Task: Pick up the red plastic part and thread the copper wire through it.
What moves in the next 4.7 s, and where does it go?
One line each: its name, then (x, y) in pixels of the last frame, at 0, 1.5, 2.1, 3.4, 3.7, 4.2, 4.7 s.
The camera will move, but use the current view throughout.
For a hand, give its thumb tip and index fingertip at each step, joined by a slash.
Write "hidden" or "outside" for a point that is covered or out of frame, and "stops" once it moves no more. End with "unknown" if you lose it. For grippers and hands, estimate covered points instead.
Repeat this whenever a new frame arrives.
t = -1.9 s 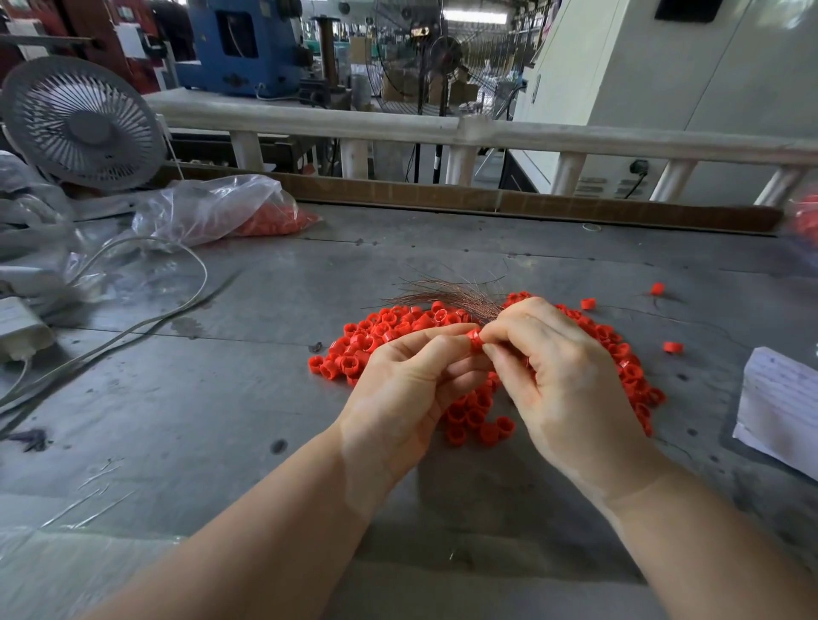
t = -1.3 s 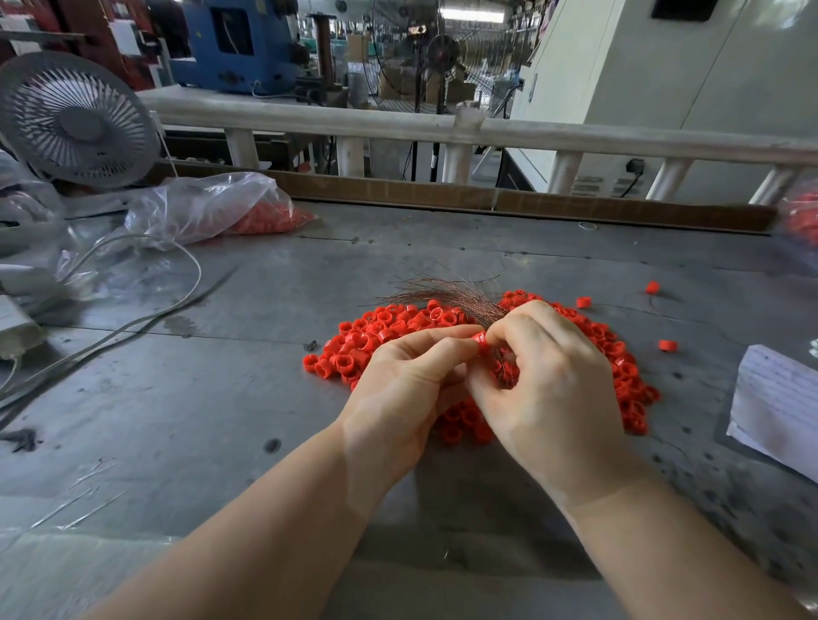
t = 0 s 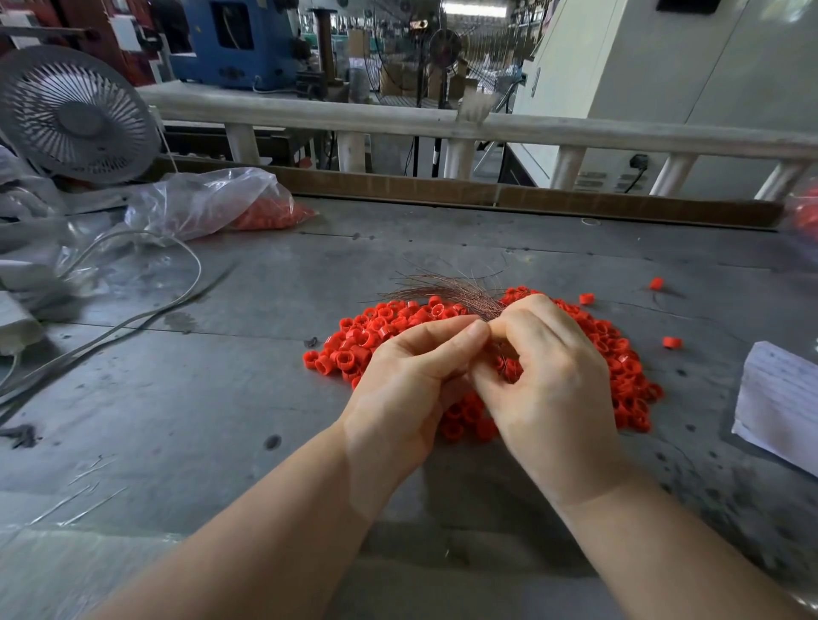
red plastic cap: hidden (489, 330) (485, 331) (499, 332) (500, 342) (504, 338) hidden
left hand: (487, 334)/(495, 328) (497, 341)/(508, 315) (497, 339)/(514, 319) (504, 339)/(509, 311) (509, 349)/(517, 323) (496, 351)/(517, 310) (501, 358)/(518, 320)
right hand: (483, 336)/(496, 345) (488, 312)/(470, 322) (487, 318)/(473, 323) (506, 308)/(481, 339) (503, 332)/(479, 349) (502, 325)/(491, 346) (498, 324)/(486, 343)

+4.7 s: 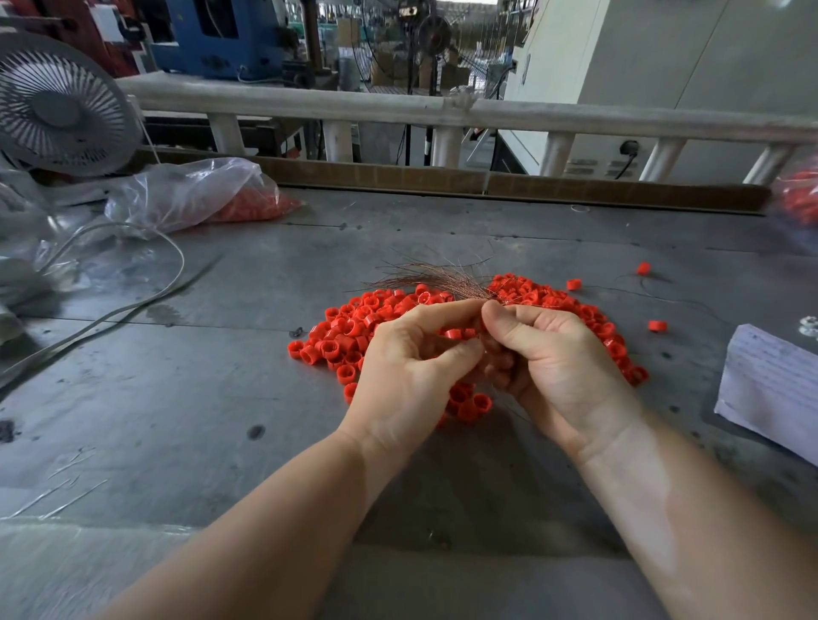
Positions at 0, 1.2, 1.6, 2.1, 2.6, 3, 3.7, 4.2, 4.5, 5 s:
thin copper wire: (486, 304) (484, 311) (491, 308) (492, 323) (498, 345) (498, 342) (493, 321) (490, 305) (483, 306) (484, 333)
left hand: (484, 342)/(500, 304) (484, 333)/(496, 311) (494, 342)/(497, 307) (504, 342)/(500, 301) (499, 336)/(497, 319) (493, 332)/(492, 323) (481, 334)/(474, 342) (486, 329)/(497, 297) (481, 325)/(484, 299) (481, 324)/(482, 308)
right hand: (480, 309)/(469, 328) (478, 315)/(468, 333) (483, 311)/(469, 328) (486, 298)/(484, 347) (480, 293)/(480, 362) (484, 291)/(465, 357) (467, 299)/(479, 375) (480, 309)/(470, 323) (487, 320)/(472, 314) (481, 317)/(466, 299)

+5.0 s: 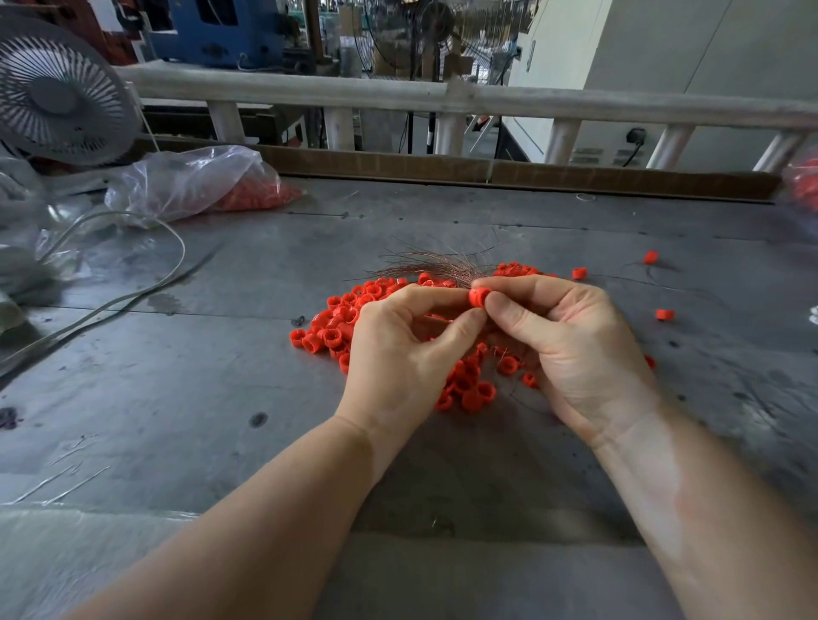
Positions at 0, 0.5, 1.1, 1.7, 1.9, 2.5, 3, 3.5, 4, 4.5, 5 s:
red plastic cap: (479, 298) (477, 303) (480, 298) (478, 295) (476, 298) (478, 299) (474, 305) (477, 305) (486, 303) (486, 308) (485, 314)
left hand: (485, 311)/(486, 295) (476, 316)/(488, 305) (492, 314)/(495, 303) (483, 311)/(494, 306) (480, 310)/(488, 305) (485, 310)/(493, 303) (485, 310)/(487, 312) (480, 310)/(481, 320) (487, 316)/(503, 311) (486, 319)/(493, 313) (487, 321)/(485, 327)
right hand: (485, 303)/(470, 285) (481, 307)/(471, 292) (476, 295)/(475, 283) (489, 287)/(469, 286) (483, 296)/(465, 291) (475, 295)/(473, 299) (480, 290)/(447, 303) (484, 286)/(446, 304) (491, 285)/(461, 291) (479, 299)/(459, 302) (487, 303)/(477, 300)

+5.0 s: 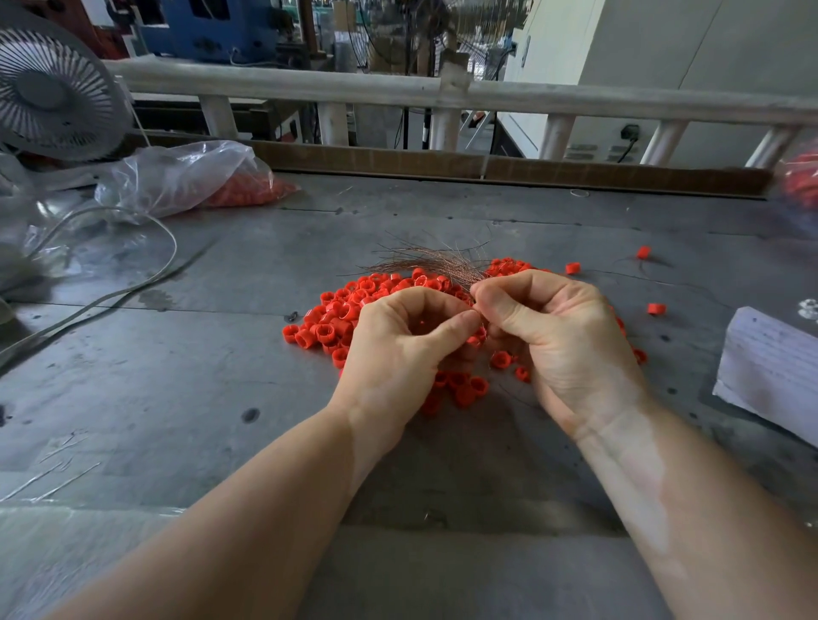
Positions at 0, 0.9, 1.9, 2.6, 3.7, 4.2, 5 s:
red plastic cap: (477, 308) (491, 297) (484, 298) (468, 299) (477, 290) (478, 287) (476, 298)
left hand: (479, 315)/(477, 321) (485, 316)/(478, 293) (484, 307)/(487, 283) (490, 307)/(495, 285) (487, 305)/(481, 273) (481, 306)/(481, 282) (485, 311)/(484, 300)
right hand: (478, 296)/(469, 294) (499, 264)/(463, 293) (497, 268)/(465, 303) (476, 278)/(441, 285) (488, 299)/(473, 268) (485, 301)/(477, 272) (487, 298)/(475, 291)

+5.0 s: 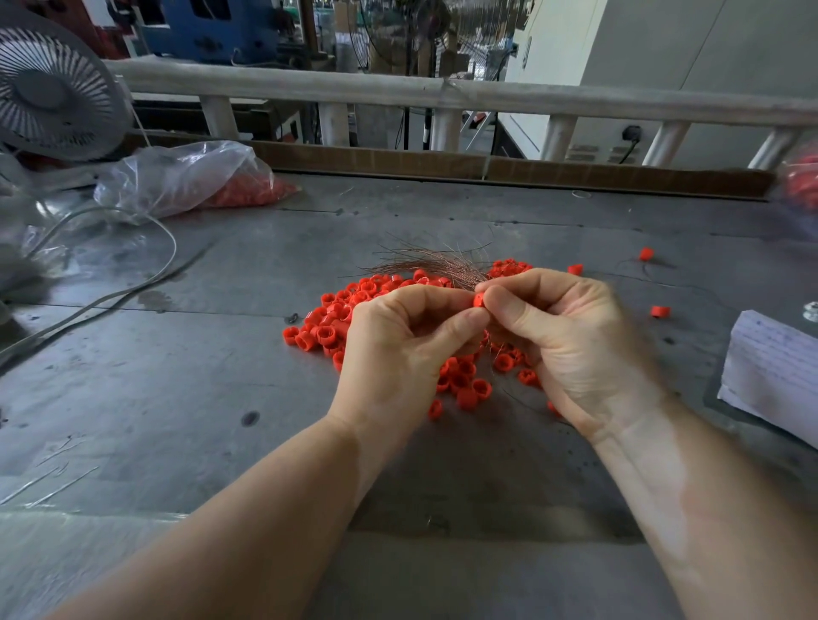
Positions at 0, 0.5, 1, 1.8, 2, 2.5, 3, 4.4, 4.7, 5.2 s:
red plastic cap: (479, 300) (478, 300) (475, 298) (488, 284) (489, 283) (473, 297) (474, 305) (424, 275) (455, 285) (474, 294)
thin copper wire: (488, 332) (490, 333) (512, 335) (525, 264) (529, 259) (486, 326) (487, 329) (471, 304) (488, 294) (488, 327)
left hand: (488, 314)/(488, 303) (481, 309)/(486, 301) (471, 297)/(487, 314) (492, 300)/(500, 325) (493, 303)/(501, 328) (474, 306)/(488, 301) (482, 313)/(488, 301) (437, 281)/(443, 286) (469, 299)/(467, 286) (483, 307)/(492, 286)
right hand: (492, 301)/(478, 293) (485, 288)/(468, 288) (487, 300)/(467, 285) (502, 268)/(464, 298) (505, 268)/(467, 300) (477, 291)/(465, 288) (477, 299)/(468, 298) (470, 305)/(467, 314) (489, 284)/(483, 284) (476, 297)/(464, 274)

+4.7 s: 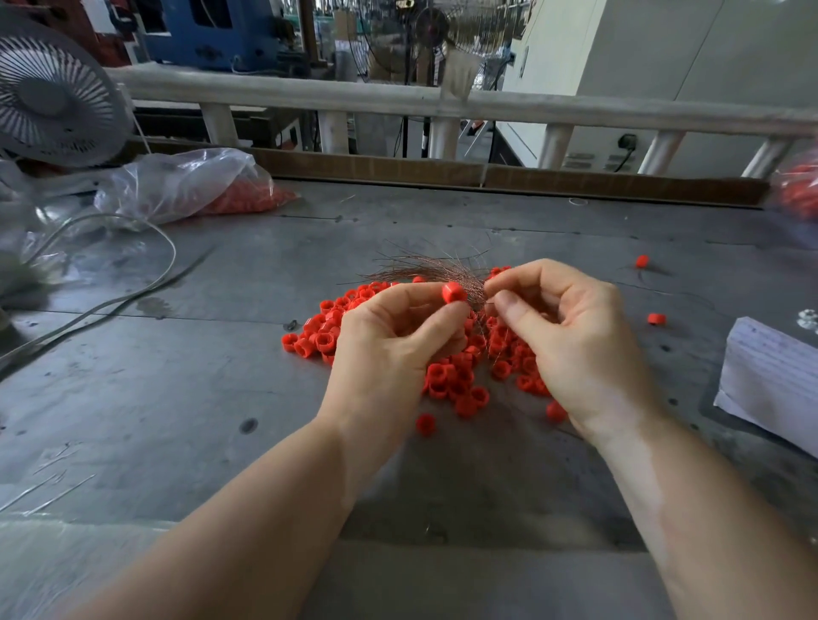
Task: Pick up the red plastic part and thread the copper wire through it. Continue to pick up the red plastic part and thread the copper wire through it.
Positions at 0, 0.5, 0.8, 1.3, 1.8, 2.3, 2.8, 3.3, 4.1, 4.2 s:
red plastic cap: (452, 293) (471, 302) (474, 311) (411, 283) (433, 299) (434, 304) (444, 309) (540, 259) hidden hidden
thin copper wire: (486, 302) (485, 335) (484, 341) (496, 295) (531, 292) (531, 301) (487, 299) (571, 274) hidden hidden
left hand: (467, 307)/(464, 294) (481, 315)/(490, 294) (488, 320)/(482, 305) (419, 289)/(425, 286) (439, 303)/(442, 306) (440, 305)/(441, 306) (452, 311)/(454, 313) (462, 312)/(466, 309) (460, 336)/(478, 320) (458, 338)/(476, 321)
right hand: (486, 292)/(480, 292) (473, 305)/(462, 282) (476, 302)/(466, 301) (502, 290)/(492, 297) (541, 285)/(534, 292) (542, 296)/(534, 302) (505, 311)/(499, 283) (580, 273)/(573, 277) (648, 332)/(627, 298) (648, 331)/(616, 296)

